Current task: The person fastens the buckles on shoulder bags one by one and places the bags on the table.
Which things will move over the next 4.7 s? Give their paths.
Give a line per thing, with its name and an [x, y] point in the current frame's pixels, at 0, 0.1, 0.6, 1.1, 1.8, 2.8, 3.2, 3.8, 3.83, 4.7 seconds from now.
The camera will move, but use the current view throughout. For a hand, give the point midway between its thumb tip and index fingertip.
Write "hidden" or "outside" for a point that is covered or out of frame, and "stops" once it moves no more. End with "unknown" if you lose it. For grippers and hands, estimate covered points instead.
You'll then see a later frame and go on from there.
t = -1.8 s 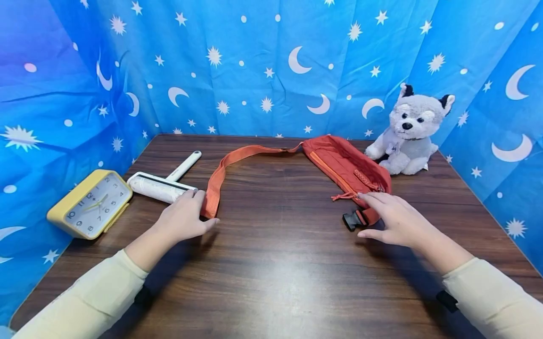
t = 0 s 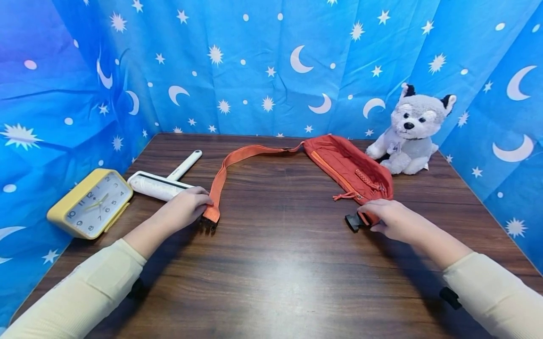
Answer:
left hand: [215, 205] [215, 205] [219, 203] [227, 204] [242, 200] [248, 213] [251, 214] [250, 215] [250, 215] [252, 210]

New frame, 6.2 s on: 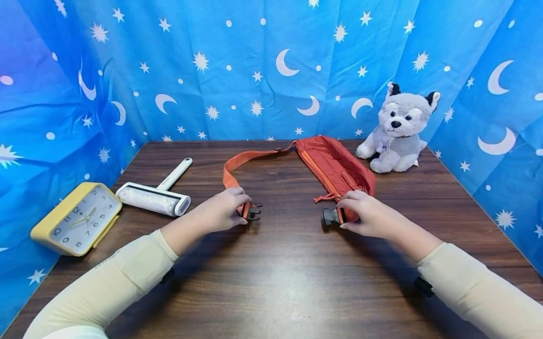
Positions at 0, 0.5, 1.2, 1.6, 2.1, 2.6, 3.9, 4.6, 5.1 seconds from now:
left hand: [253, 213] [258, 210] [263, 210] [265, 211] [266, 212] [269, 213] [277, 214] [280, 215] [282, 216]
right hand: [342, 216] [338, 215] [333, 213] [332, 214] [330, 213] [330, 212] [324, 212] [321, 214] [319, 214]

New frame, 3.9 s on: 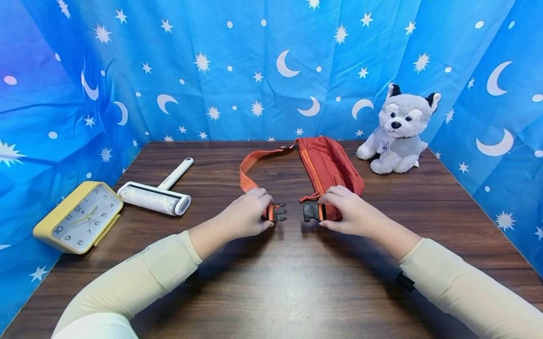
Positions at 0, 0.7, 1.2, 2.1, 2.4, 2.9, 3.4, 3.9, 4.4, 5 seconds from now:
left hand: [276, 214] [279, 215] [282, 216] [283, 216] stops
right hand: [323, 213] [320, 214] [318, 215] [314, 215] [314, 215] [311, 215] stops

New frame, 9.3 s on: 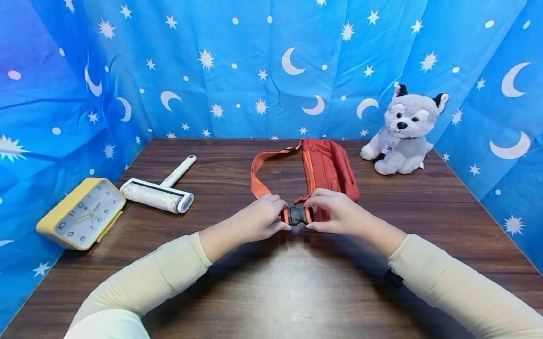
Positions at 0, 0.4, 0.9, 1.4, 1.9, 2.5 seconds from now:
left hand: [292, 219] [292, 218] [291, 218] [290, 217] [286, 223] [285, 228]
right hand: [310, 216] [308, 216] [307, 216] [306, 214] [304, 220] [303, 227]

